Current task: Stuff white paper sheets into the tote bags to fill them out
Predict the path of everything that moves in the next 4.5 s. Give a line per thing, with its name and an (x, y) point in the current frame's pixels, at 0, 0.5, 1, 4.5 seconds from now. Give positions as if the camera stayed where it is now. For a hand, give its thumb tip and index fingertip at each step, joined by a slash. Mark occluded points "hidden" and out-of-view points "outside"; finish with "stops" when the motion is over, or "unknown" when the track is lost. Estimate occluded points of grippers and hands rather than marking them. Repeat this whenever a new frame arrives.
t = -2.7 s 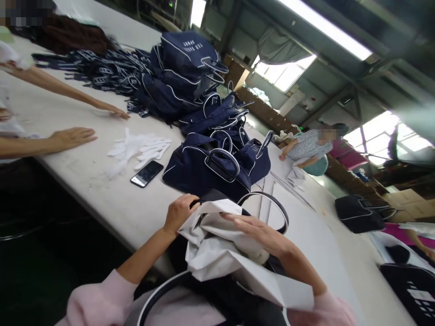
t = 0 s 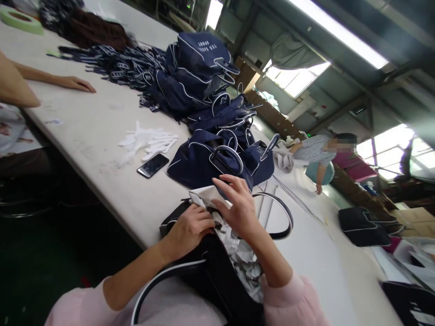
black tote bag with white piping: (216, 263) (217, 255) (216, 261) (273, 243)
crumpled white paper: (232, 237) (232, 244) (231, 248) hidden
left hand: (212, 228)/(213, 231) (222, 225)/(219, 230) (223, 237)/(215, 238) (284, 300)/(288, 295)

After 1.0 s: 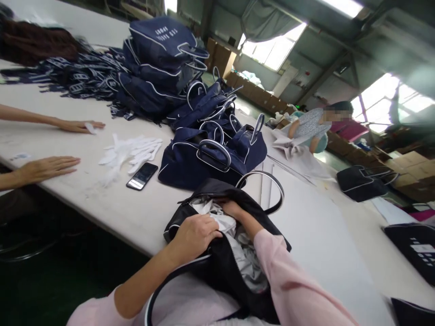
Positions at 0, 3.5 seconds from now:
black tote bag with white piping: (224, 252) (275, 222)
left hand: (220, 232)/(213, 235) (295, 267)/(298, 262)
right hand: (213, 203)/(209, 205) outside

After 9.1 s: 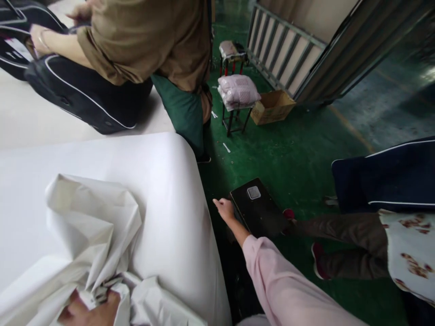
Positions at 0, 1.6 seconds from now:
bunch of large white paper sheets: (102, 258) (99, 271)
right hand: (214, 200)/(216, 204) (200, 205)/(199, 215)

